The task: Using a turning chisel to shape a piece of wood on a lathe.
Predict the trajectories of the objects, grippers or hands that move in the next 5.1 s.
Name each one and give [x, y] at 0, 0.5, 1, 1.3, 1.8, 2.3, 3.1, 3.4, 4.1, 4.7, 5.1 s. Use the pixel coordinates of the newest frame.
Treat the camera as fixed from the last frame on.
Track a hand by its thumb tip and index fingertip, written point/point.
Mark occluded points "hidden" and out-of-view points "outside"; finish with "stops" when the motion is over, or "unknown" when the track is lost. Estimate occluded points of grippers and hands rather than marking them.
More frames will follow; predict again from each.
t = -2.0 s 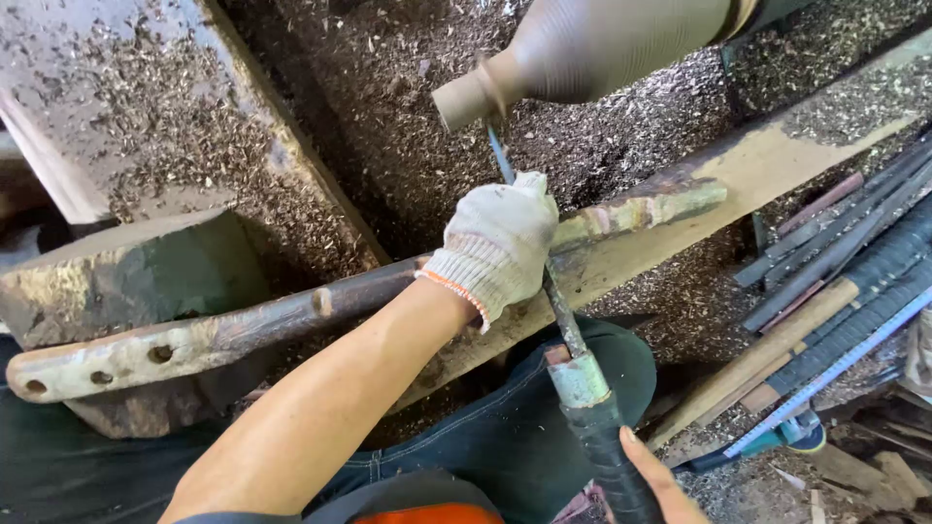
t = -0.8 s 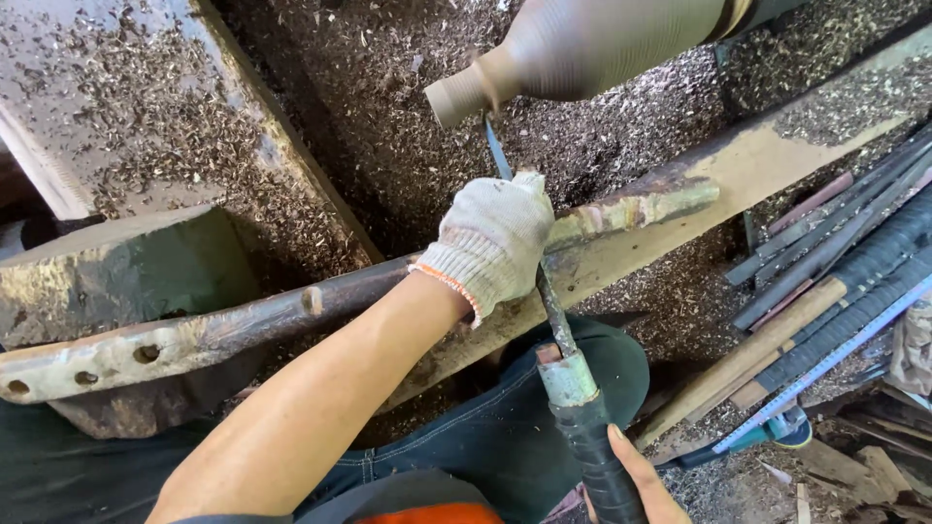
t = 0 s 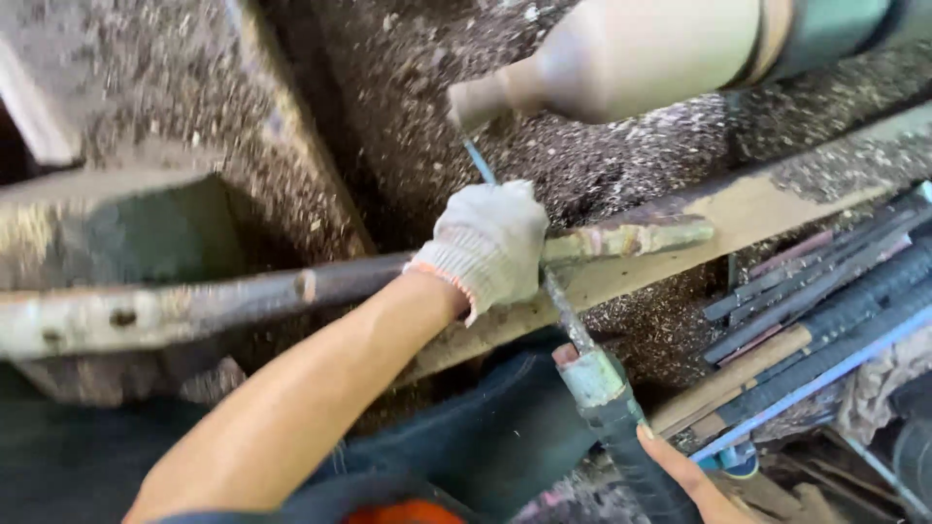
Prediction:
long turning chisel with black wrapped handle: [590, 368] [601, 378] [594, 376] [586, 382] [568, 390] [561, 398] [561, 390] [569, 389] [592, 375] [575, 382] [567, 390]
left hand: [522, 258]/[520, 242] [525, 243]/[531, 230] [519, 258]/[520, 238] [520, 264]/[517, 227] [523, 263]/[526, 220] [528, 259]/[531, 226] [522, 274]/[524, 229] [529, 261]/[529, 225] [526, 269]/[522, 244] [528, 270]/[525, 245] [523, 259]/[529, 226]

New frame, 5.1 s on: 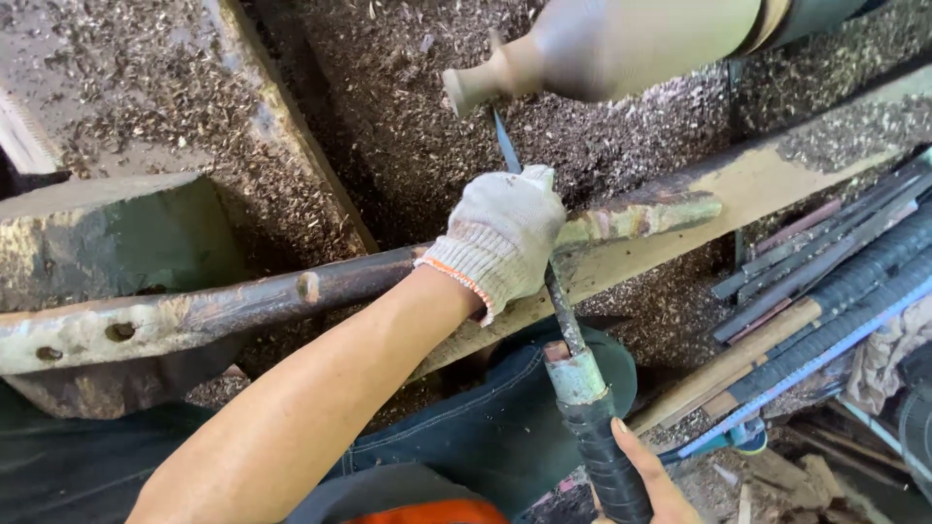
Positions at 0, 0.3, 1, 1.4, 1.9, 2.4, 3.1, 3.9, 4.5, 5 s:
long turning chisel with black wrapped handle: [575, 368] [600, 356] [599, 355] [589, 358] [584, 357] [583, 355] [544, 362] [524, 366] [580, 396] [551, 335]
left hand: [528, 238]/[532, 204] [530, 229]/[528, 210] [533, 243]/[528, 221] [535, 240]/[533, 215] [531, 246]/[529, 208] [535, 243]/[534, 218] [528, 154]/[508, 62] [516, 124]/[505, 65] [501, 251]/[555, 215] [514, 219]/[519, 185]
right hand: [597, 515]/[622, 431] [651, 496]/[651, 416] [648, 482]/[649, 413] [625, 495]/[633, 418] [613, 507]/[624, 412] [604, 503]/[621, 406] unknown

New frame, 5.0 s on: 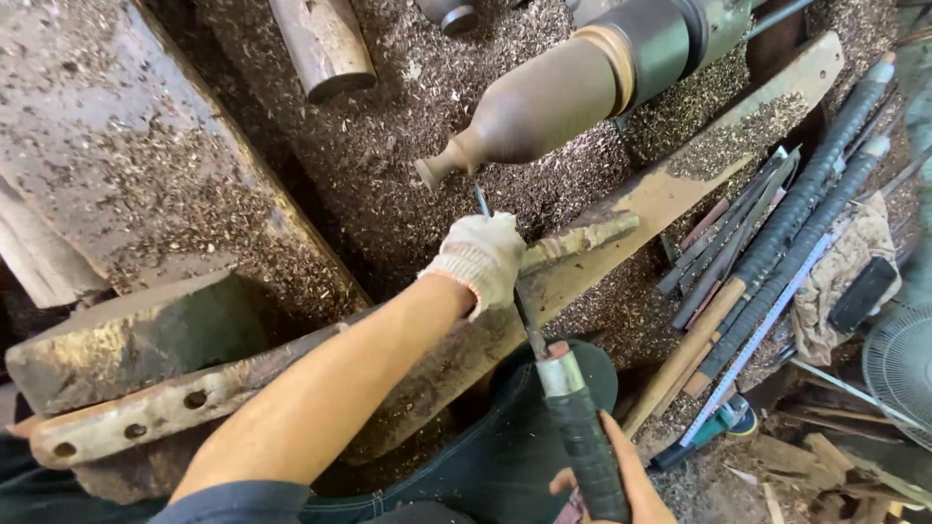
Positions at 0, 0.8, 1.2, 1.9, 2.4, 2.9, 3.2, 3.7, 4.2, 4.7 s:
long turning chisel with black wrapped handle: [556, 370] [554, 365] [548, 369] [554, 368] [554, 365] [555, 369] [564, 363] [583, 347] [566, 362] [560, 372]

